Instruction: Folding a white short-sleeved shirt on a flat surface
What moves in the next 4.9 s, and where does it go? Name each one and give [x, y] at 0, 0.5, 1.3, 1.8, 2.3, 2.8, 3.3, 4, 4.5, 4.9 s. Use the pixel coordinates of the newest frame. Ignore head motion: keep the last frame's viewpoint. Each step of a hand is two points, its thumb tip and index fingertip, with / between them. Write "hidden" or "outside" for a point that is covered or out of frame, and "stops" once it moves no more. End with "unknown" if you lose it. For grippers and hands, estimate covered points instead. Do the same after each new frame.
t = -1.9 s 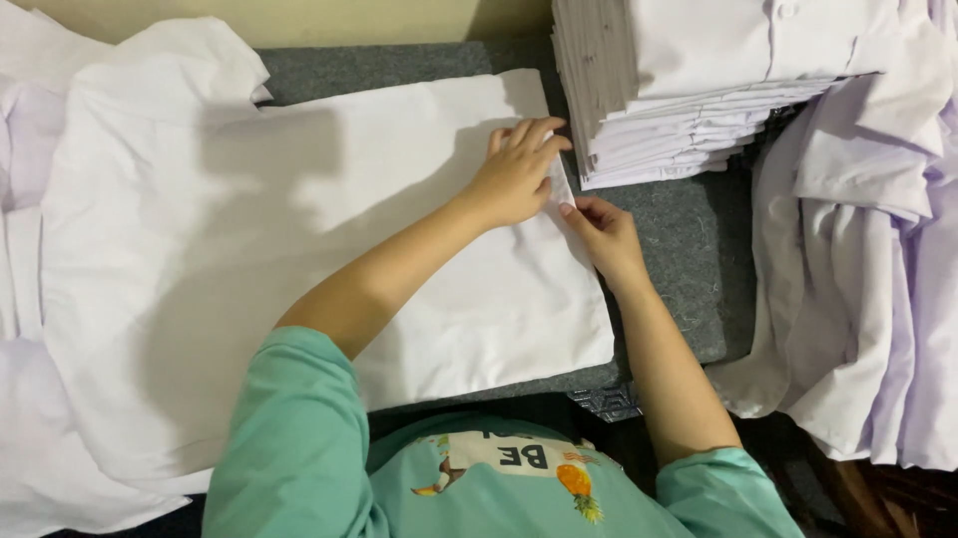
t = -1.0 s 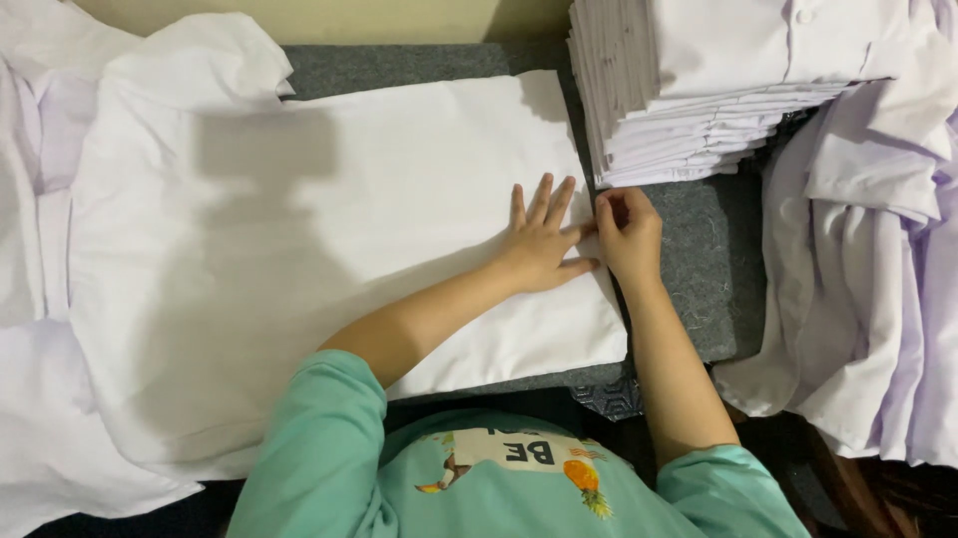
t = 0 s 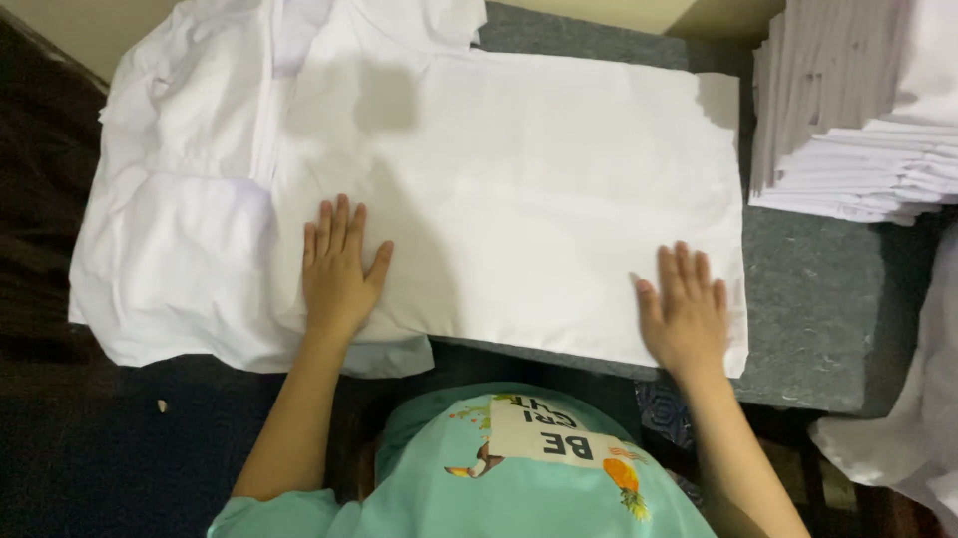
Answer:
left hand: [391, 247]/[362, 209] [403, 252]/[384, 213] [342, 57]/[326, 42] [327, 38]/[330, 35] [303, 25]/outside [335, 53]/[333, 9] [345, 70]/[322, 2] [360, 87]/[374, 13] [420, 88]/[400, 52] [427, 94]/[394, 53]
right hand: [634, 281]/[659, 250] [687, 286]/[749, 259] [381, 102]/[370, 86] [345, 51]/[344, 43] outside outside [404, 104]/[415, 68] [573, 102]/[606, 77] [640, 104]/[662, 80] [678, 102]/[723, 84]

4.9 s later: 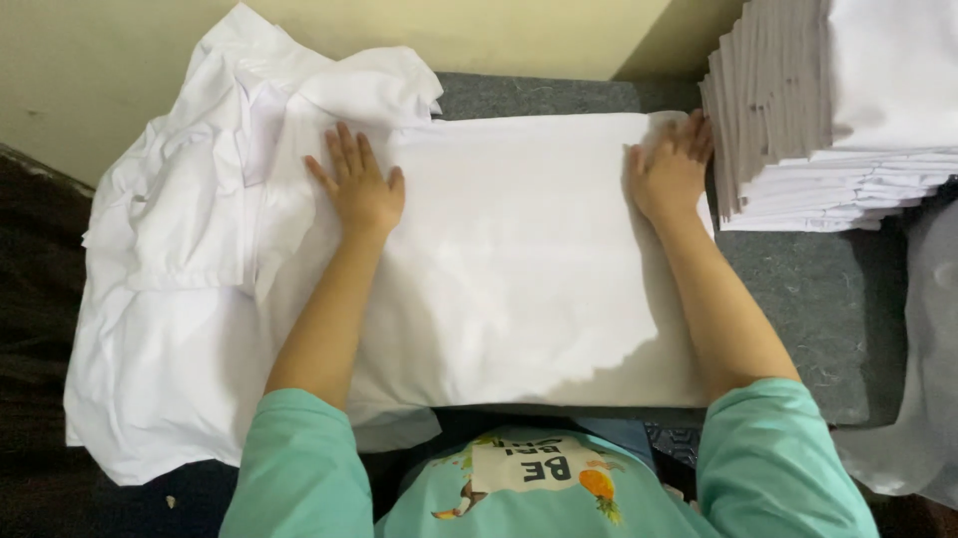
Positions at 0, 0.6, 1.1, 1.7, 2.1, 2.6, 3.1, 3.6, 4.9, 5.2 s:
left hand: [396, 171]/[359, 139] [408, 163]/[387, 139] [490, 148]/[462, 121] [484, 145]/[456, 117] [493, 150]/[470, 128] [477, 165]/[459, 133] [448, 336]/[427, 287] [304, 412]/[295, 400] [322, 451]/[322, 431] [325, 459]/[329, 453]
right hand: [633, 146]/[672, 123] [667, 119]/[688, 107] [672, 117]/[678, 113] [684, 112]/[686, 111] [598, 123]/[604, 110] [634, 142]/[659, 116] [555, 299]/[556, 286] [606, 302]/[606, 302] [802, 357]/[837, 369] [728, 390]/[743, 400]

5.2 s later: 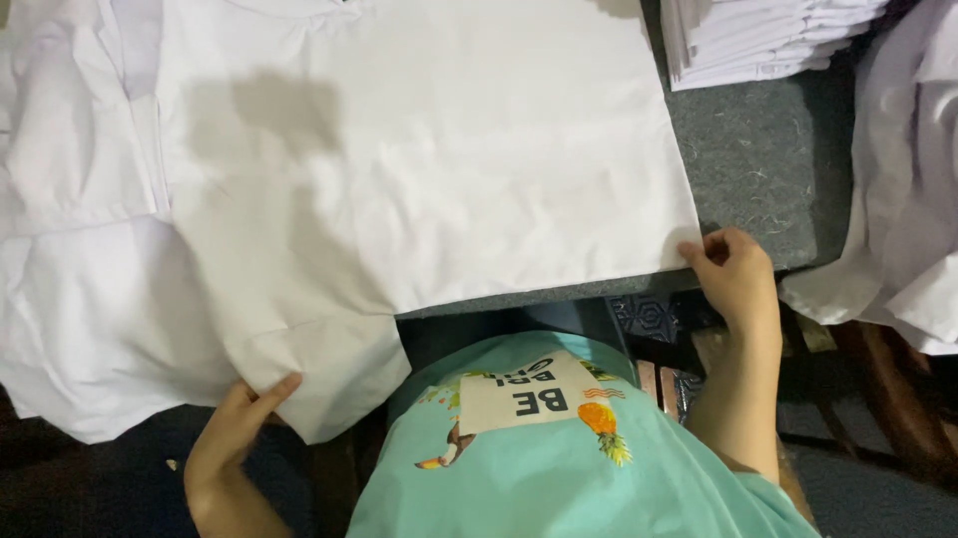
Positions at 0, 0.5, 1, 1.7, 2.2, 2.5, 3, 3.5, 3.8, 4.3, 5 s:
white short-sleeved shirt: [412, 157] [401, 161] [407, 140] [409, 112] [436, 147] [440, 165] [443, 160] [442, 159] [440, 158] [444, 153] [436, 155]
left hand: [295, 377]/[301, 373] [275, 417]/[281, 404] [210, 287]/[240, 286] [219, 251]/[184, 234] [206, 260]/[210, 272] [237, 274]/[221, 280] [229, 196]/[233, 198] [247, 204]/[213, 188] [230, 260]/[209, 244] [221, 240]/[219, 239] [410, 255]/[415, 228]
right hand: [688, 246]/[702, 255] [701, 244]/[690, 241] [708, 188]/[705, 184] [679, 172]/[681, 160] [719, 196]/[734, 198] [716, 229]/[715, 228] [713, 182]/[719, 185] [706, 184]/[718, 191] [713, 201]/[718, 201] [716, 190]/[722, 199] [491, 270]/[483, 229]

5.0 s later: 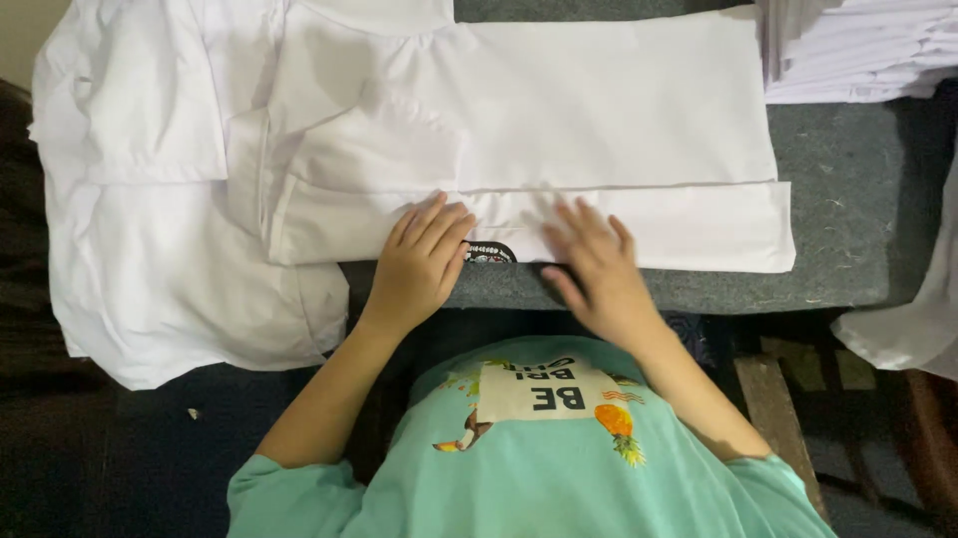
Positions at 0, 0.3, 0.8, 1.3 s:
left hand: [466, 245]/[475, 218] [456, 269]/[462, 224] [413, 248]/[389, 193] [452, 245]/[435, 198]
right hand: [546, 270]/[545, 227] [540, 290]/[523, 249] [719, 227]/[750, 192] [614, 240]/[638, 191]

